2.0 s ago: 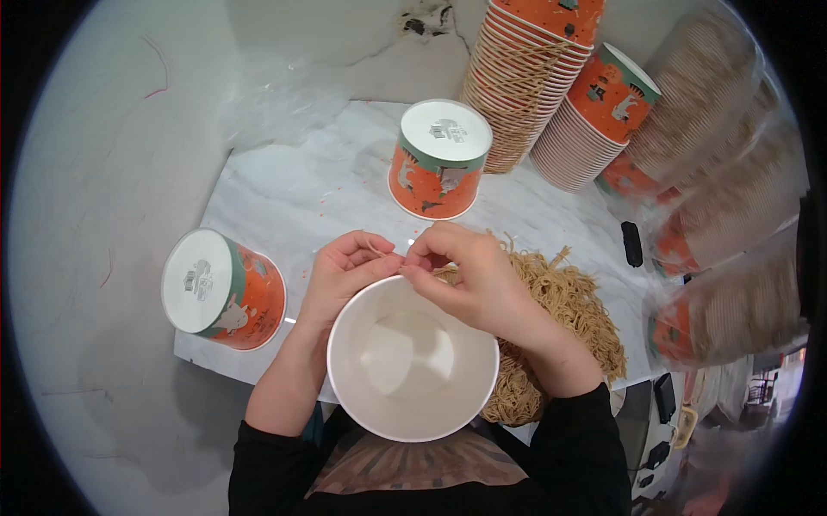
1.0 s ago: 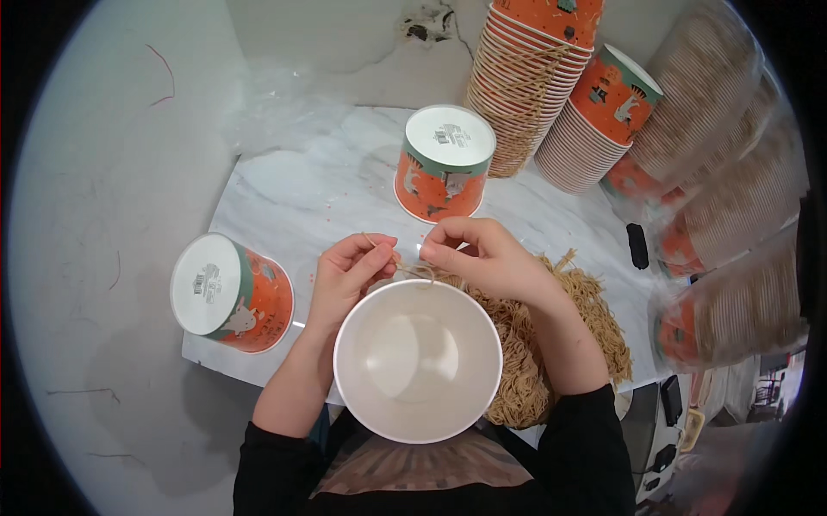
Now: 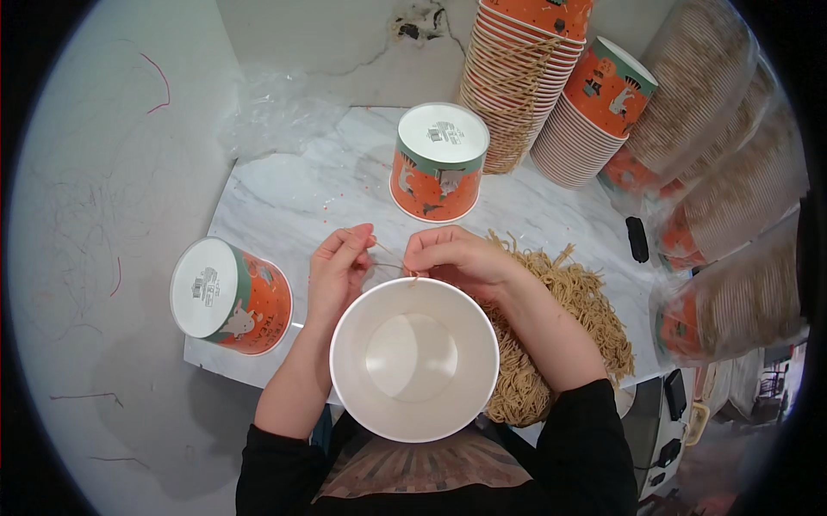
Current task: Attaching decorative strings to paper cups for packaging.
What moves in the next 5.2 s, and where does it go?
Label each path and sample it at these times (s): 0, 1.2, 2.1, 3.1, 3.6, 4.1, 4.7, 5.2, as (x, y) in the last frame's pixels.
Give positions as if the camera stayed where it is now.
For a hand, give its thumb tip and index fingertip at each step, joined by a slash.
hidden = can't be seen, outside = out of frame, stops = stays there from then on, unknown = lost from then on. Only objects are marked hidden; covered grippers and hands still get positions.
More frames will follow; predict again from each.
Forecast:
orange and green paper cup: (413, 359) (410, 359) (418, 370) (402, 355) (393, 329) (415, 371) stops
tan twine string: (388, 266) (374, 267) (383, 268) (476, 203) (479, 230) (482, 286) (458, 282) (448, 296)
left hand: (363, 229)/(370, 233) (350, 228)/(374, 234) (399, 287)/(415, 279) (378, 277)/(388, 270) (354, 258)/(364, 248) (459, 320)/(461, 245) (436, 293)/(446, 275) (428, 304)/(435, 311)
right hand: (409, 257)/(411, 264) (692, 456)/outside (416, 223)/(385, 251) (588, 140)/(570, 122) (593, 162)/(579, 131) (507, 282)/(502, 242) (465, 300)/(455, 256) (442, 322)/(441, 290)

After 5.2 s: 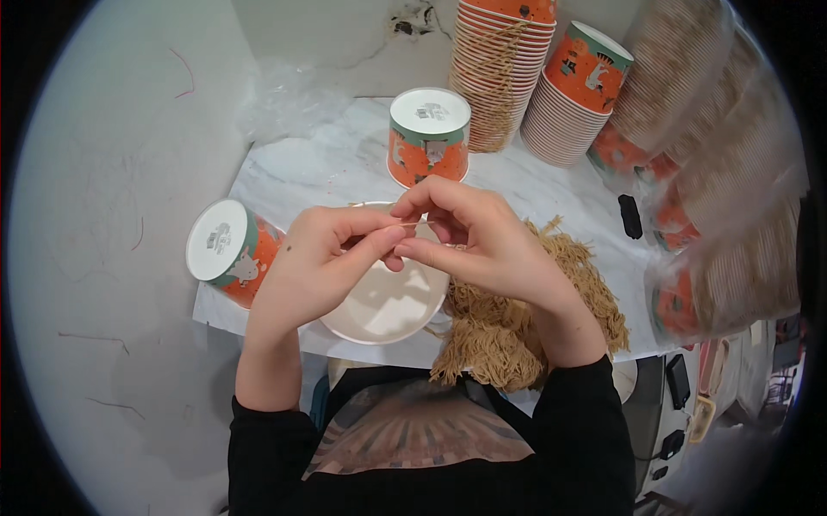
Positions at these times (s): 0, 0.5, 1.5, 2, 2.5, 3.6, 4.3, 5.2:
orange and green paper cup: (385, 294) (385, 294) (372, 231) (386, 223) stops
tan twine string: (413, 226) (395, 244) (364, 265) (396, 196) (419, 196) (415, 185) (414, 193) (416, 193)
left hand: (394, 230)/(405, 243) (388, 262)/(410, 265) (337, 262)/(337, 227) (350, 262)/(348, 224) (342, 259)/(341, 229) (351, 253)/(361, 237) (354, 256)/(368, 243) (361, 257)/(370, 242)
right hand: (406, 245)/(407, 220) (422, 241)/(418, 233) (400, 285)/(395, 271) (405, 291)/(388, 270) (397, 289)/(380, 271) (397, 246)/(396, 234) (396, 259)/(391, 242) (397, 259)/(392, 242)

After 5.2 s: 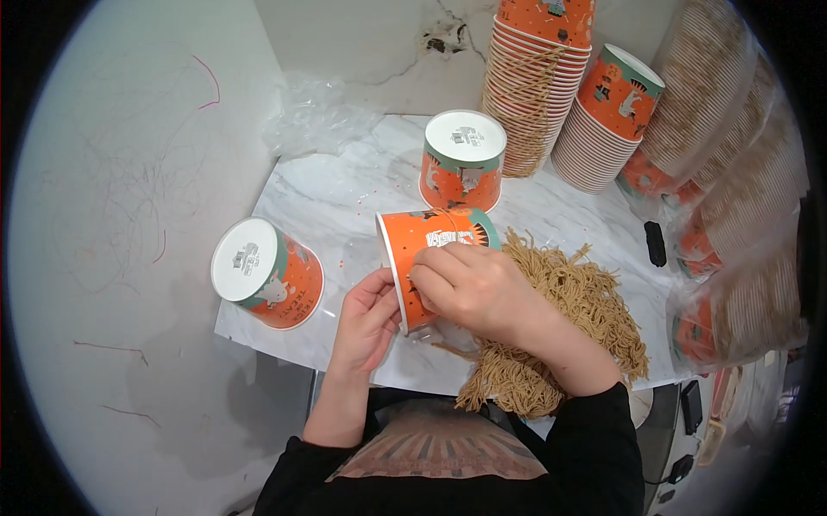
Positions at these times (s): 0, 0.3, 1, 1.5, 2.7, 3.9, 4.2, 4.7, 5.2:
orange and green paper cup: (429, 253) (429, 253) (443, 350) (466, 349) (449, 325) (449, 326) (450, 329) (448, 337) (441, 332)
tan twine string: (454, 226) (453, 226) (443, 264) (443, 265) (407, 327) (416, 322) (415, 327) (411, 328) (407, 327)
left hand: (395, 287)/(404, 272) (398, 285)/(405, 273) (422, 284)/(424, 271) (435, 264)/(435, 255) (413, 251)/(412, 240) (416, 244)/(429, 238) (417, 236)/(424, 238) (425, 235)/(425, 242) (427, 236)/(430, 237)
right hand: (434, 292)/(430, 277) (436, 295)/(428, 276) (462, 271)/(458, 258) (456, 276)/(457, 268) (456, 233)/(457, 229) (437, 231)/(434, 212) (445, 237)/(439, 228) (438, 255)/(443, 244) (440, 247)/(442, 239)

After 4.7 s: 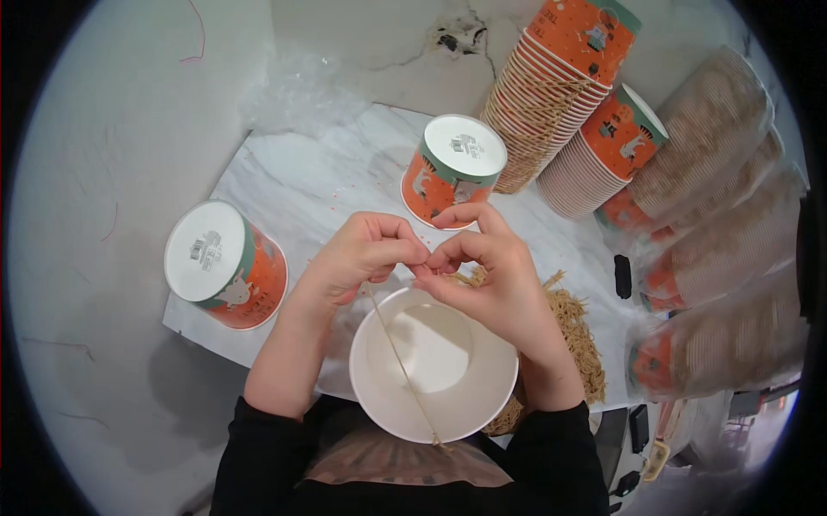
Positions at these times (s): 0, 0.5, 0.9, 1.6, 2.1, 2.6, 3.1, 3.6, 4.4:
orange and green paper cup: (434, 364) (425, 357) (426, 352) (426, 354) (425, 345) (431, 333) stops
tan twine string: (394, 351) (388, 349) (391, 343) (394, 344) (392, 341) (398, 332) (397, 328) (397, 331) (400, 321)
left hand: (417, 250)/(415, 257) (418, 251)/(420, 253) (423, 241)/(430, 251) (429, 255)/(430, 261) (428, 251)/(431, 245) (434, 236)/(432, 232) (431, 238)/(429, 230) (430, 237)/(417, 228) (421, 239)/(427, 245)
right hand: (432, 276)/(439, 265) (433, 266)/(436, 258) (439, 265)/(443, 253) (447, 265)/(452, 254) (444, 265)/(449, 253) (448, 238)/(448, 231) (445, 242)/(451, 233) (443, 254)/(455, 241) (449, 240)/(444, 236)

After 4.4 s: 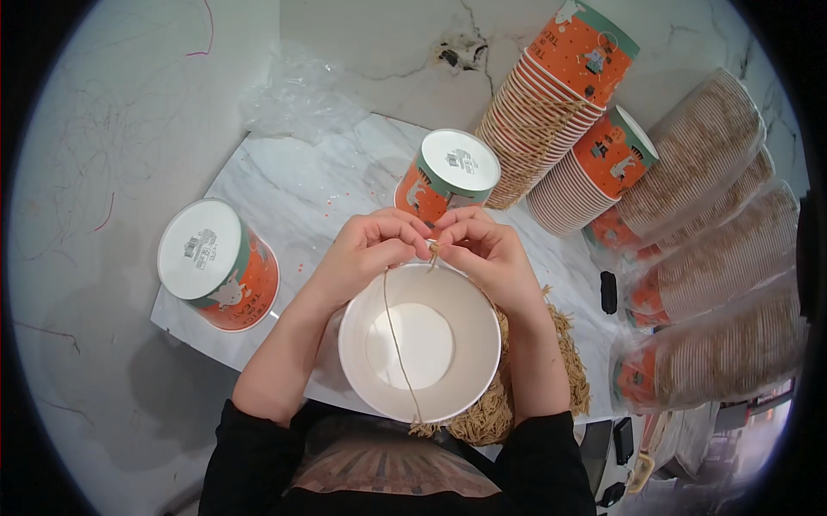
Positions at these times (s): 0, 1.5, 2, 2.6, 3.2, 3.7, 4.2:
left hand: (416, 249)/(421, 255) (424, 241)/(424, 245) (417, 242)/(416, 245) (415, 238)/(407, 248) (420, 236)/(420, 242) (422, 232)/(426, 236) (420, 239)/(425, 244)
right hand: (442, 251)/(438, 247) (437, 257)/(442, 248) (443, 257)/(447, 250) (451, 252)/(449, 255) (437, 249)/(437, 250) (437, 242)/(435, 247) (440, 231)/(438, 237)

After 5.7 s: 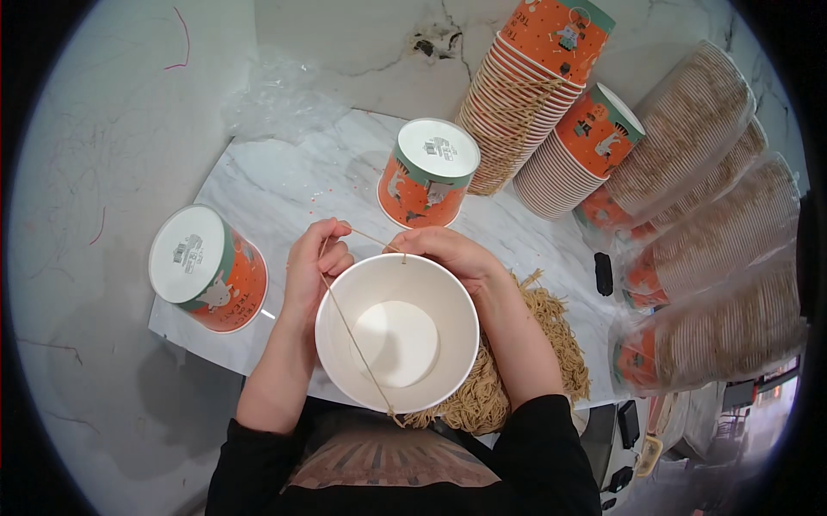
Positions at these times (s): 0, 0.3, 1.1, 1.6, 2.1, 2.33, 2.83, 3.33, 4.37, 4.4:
orange and green paper cup: (397, 333) (393, 328) (430, 248) (383, 199) (328, 159) (324, 184) stops
tan twine string: (344, 317) (341, 320) hidden hidden (325, 242) (306, 237) (270, 229) stops
left hand: (332, 220)/(342, 234) (327, 220)/(335, 232) (318, 218)/(369, 206) (297, 213)/(326, 193) (272, 209)/(263, 193) (296, 209)/(281, 195) (385, 256)/(380, 232) (438, 340)/(448, 325) (459, 340)/(467, 318) (457, 330)/(463, 310)
right hand: (399, 248)/(397, 258) (415, 253)/(405, 251) (476, 184)/(453, 188) (418, 265)/(438, 143) (340, 199)/(380, 131) (330, 214)/(377, 156) (477, 273)/(481, 267) (490, 287)/(493, 285) (733, 77)/(712, 61) (672, 70)/(651, 57)

